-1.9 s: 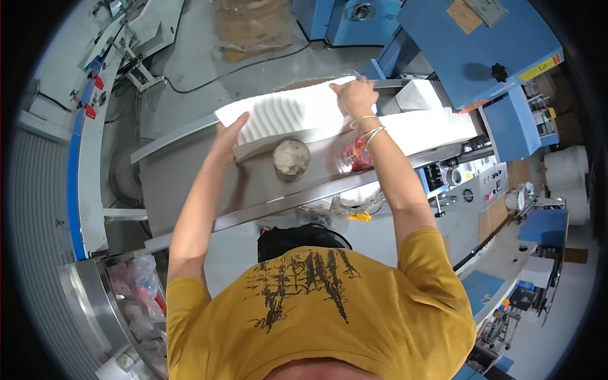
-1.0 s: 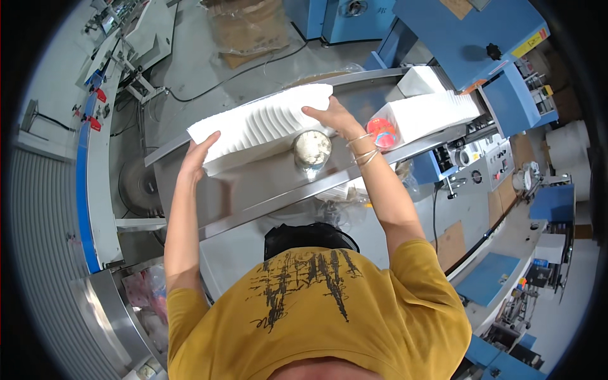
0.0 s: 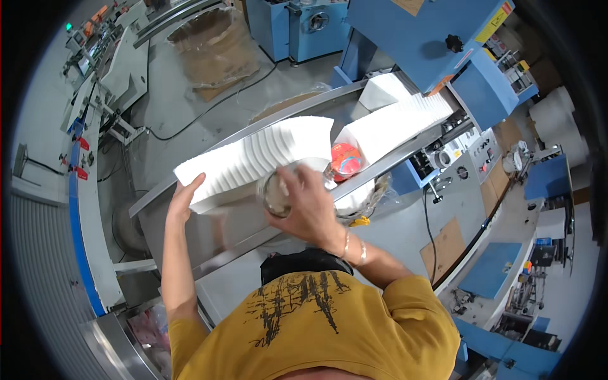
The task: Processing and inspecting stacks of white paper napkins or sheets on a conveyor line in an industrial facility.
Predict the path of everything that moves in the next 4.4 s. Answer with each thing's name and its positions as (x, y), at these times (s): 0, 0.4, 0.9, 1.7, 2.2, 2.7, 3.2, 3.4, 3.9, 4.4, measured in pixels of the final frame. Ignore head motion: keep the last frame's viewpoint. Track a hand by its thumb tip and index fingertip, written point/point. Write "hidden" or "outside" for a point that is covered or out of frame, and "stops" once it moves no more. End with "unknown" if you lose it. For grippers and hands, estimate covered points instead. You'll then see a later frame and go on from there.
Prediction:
long row of white napkins: (257, 160) (257, 160) (256, 162) (222, 208) (231, 216) (219, 200) (133, 339) (134, 365) (135, 372) (136, 374)
jar with whitish top: (278, 193) (356, 100) (360, 100) (360, 100) (360, 100) hidden hidden hidden hidden hidden
left hand: (203, 175)/(193, 167) (200, 177)/(191, 171) (199, 178)/(192, 173) (174, 233)/(173, 228) (179, 237)/(178, 232) (184, 231)/(184, 221) (137, 368)/(133, 357) outside/(144, 379) outside (140, 365)/(141, 364)
right hand: (275, 211)/(281, 167) (351, 105)/(365, 81) (311, 135)/(327, 142) (270, 161)/(274, 163) (279, 180)/(286, 168) (260, 174)/(260, 161) (122, 312)/(118, 293) (115, 344)/(114, 332) (115, 348)/(112, 335) (104, 339)/(109, 333)

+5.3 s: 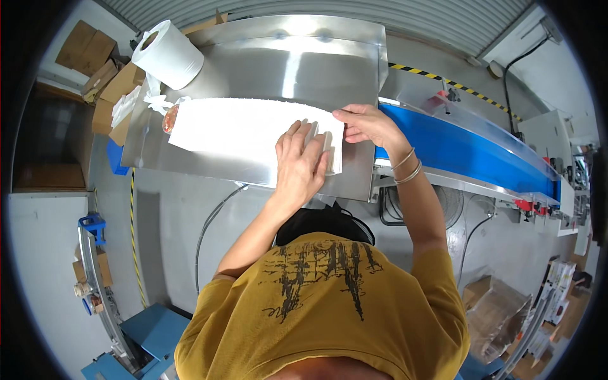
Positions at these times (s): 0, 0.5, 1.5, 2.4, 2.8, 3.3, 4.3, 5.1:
long row of white napkins: (257, 131) (260, 127) (245, 131) (256, 129) (249, 128) (248, 126) (240, 126) (237, 126)
small white napkin stack: hidden hidden hidden (430, 135) (468, 146) (468, 146) (468, 146) hidden
small white napkin stack: hidden hidden hidden hidden (343, 117) (417, 129) (508, 157) (508, 157)
small white napkin stack: hidden hidden hidden hidden hidden hidden (321, 132) (457, 141)
left hand: (323, 153)/(322, 138) (326, 153)/(327, 133) (319, 142)/(319, 123) (308, 154)/(306, 126) (317, 156)/(319, 133) (307, 151)/(307, 127) (305, 153)/(307, 134) (300, 151)/(300, 133)
right hand: (335, 111)/(335, 118) (336, 115)/(330, 118) (329, 123)/(324, 118) (433, 142)/(438, 142) (352, 119)/(358, 124) (422, 141)/(431, 131) (343, 120)/(369, 109) (316, 124)/(333, 111)

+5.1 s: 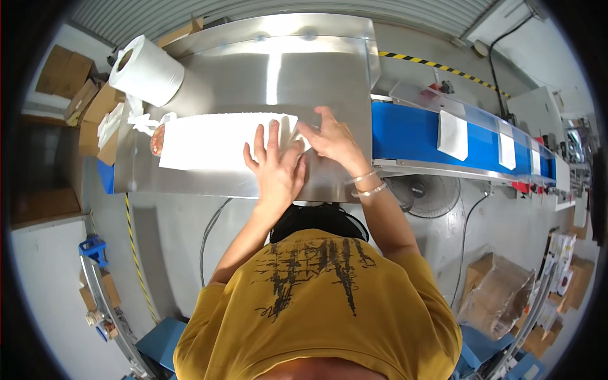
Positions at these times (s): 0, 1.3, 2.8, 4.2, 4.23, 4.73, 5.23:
long row of white napkins: (228, 142) (217, 142) (211, 142) (202, 142) stops
small white napkin stack: (303, 139) (489, 143) (489, 143) hidden hidden hidden hidden
small white napkin stack: hidden (413, 126) (518, 154) hidden hidden hidden hidden
small white napkin stack: hidden (288, 131) (533, 158) (533, 158) (533, 158) hidden hidden
small white napkin stack: hidden hidden (397, 125) (501, 149) stops
small white napkin stack: hidden hidden hidden (299, 139) (312, 134) (544, 166) (544, 166)
small white napkin stack: hidden hidden hidden hidden hidden (232, 138) (381, 122)
left hand: (297, 160)/(295, 142) (274, 158)/(274, 139) (256, 158)/(254, 138) (242, 154)/(239, 136) (238, 153)/(234, 135) (246, 157)/(248, 140) (227, 157)/(223, 137)
right hand: (309, 129)/(325, 113) (393, 121)/(408, 109) (410, 124)/(424, 114) (319, 127)/(325, 109) (336, 126)/(341, 109) (279, 121)/(303, 103) (405, 131)/(410, 121)

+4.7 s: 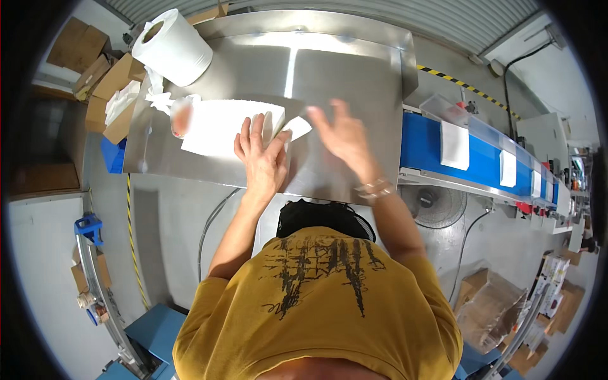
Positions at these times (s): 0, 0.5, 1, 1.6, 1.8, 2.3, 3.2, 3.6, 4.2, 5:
small white napkin stack: (455, 145) (455, 145) (455, 145) (455, 145) (455, 145) (455, 145) (455, 145) (455, 145) (455, 145) (571, 207)
small white napkin stack: (296, 128) (408, 132) (533, 185) stops
small white napkin stack: hidden hidden (288, 136) (397, 131) (393, 122) (362, 152) hidden hidden hidden hidden
left hand: (278, 149)/(283, 132) (257, 146)/(257, 125) (274, 148)/(273, 136) (244, 143)/(244, 119) (241, 139)/(247, 118) (255, 142)/(258, 129) (475, 184)/(480, 179) (523, 242)/(526, 240) (554, 242)/(555, 242) (564, 226)/(564, 222)
right hand: (316, 117)/(338, 103) (429, 144)/(433, 134) (289, 119)/(304, 106) (413, 147)/(411, 131) (396, 143)/(395, 127) (377, 137)/(383, 132) (462, 240)/(458, 229) (507, 266)/(503, 261) (556, 238)/(556, 237) (570, 209)/(571, 208)

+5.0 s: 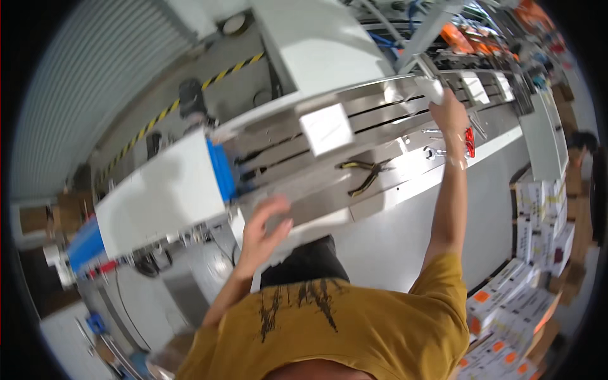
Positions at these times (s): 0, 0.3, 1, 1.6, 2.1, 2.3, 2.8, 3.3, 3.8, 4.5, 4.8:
small white napkin stack: (432, 91) (331, 176) (304, 198) (308, 239) (267, 217) (263, 231) (225, 299) (226, 321) (204, 342) (148, 345) (128, 328)
small white napkin stack: (326, 129) (326, 129) (407, 124) (338, 249) (316, 237) (310, 242) (247, 254) (192, 334) (165, 308) (107, 310) (101, 293)
left hand: (287, 224)/(287, 206) (310, 171)/(325, 166) (310, 209)/(310, 190) (324, 239)/(329, 218) (287, 250)/(288, 230) (281, 262)/(275, 242) (222, 331)/(215, 320) (211, 358)/(206, 345) (186, 359)/(188, 355) (137, 351)/(137, 351) (115, 333)/(115, 332)
right hand: (429, 102)/(438, 96) (333, 174)/(342, 153) (409, 140)/(420, 125) (375, 256)/(349, 263) (345, 222)/(338, 201) (323, 217)/(316, 216) (249, 252)/(249, 240) (194, 329)/(195, 326) (166, 303)/(162, 299) (104, 307)/(103, 303) (97, 291)/(97, 285)

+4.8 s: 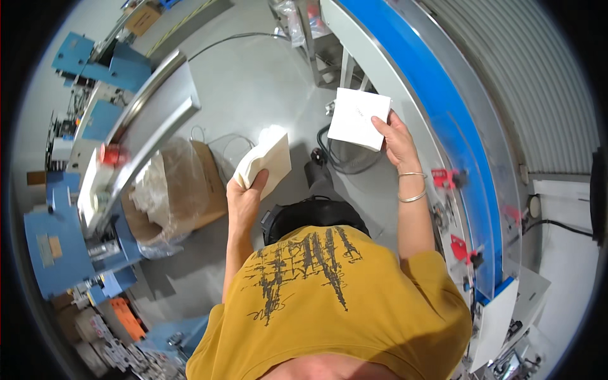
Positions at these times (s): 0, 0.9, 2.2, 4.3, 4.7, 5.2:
small white napkin stack: (264, 163) (305, 12) outside outside outside outside
small white napkin stack: (359, 119) (350, 4) outside outside stops
left hand: (265, 171)/(261, 158) (291, 13)/(307, 8) outside outside outside outside
right hand: (372, 117)/(372, 105) (363, 5)/(362, 6) outside outside outside outside

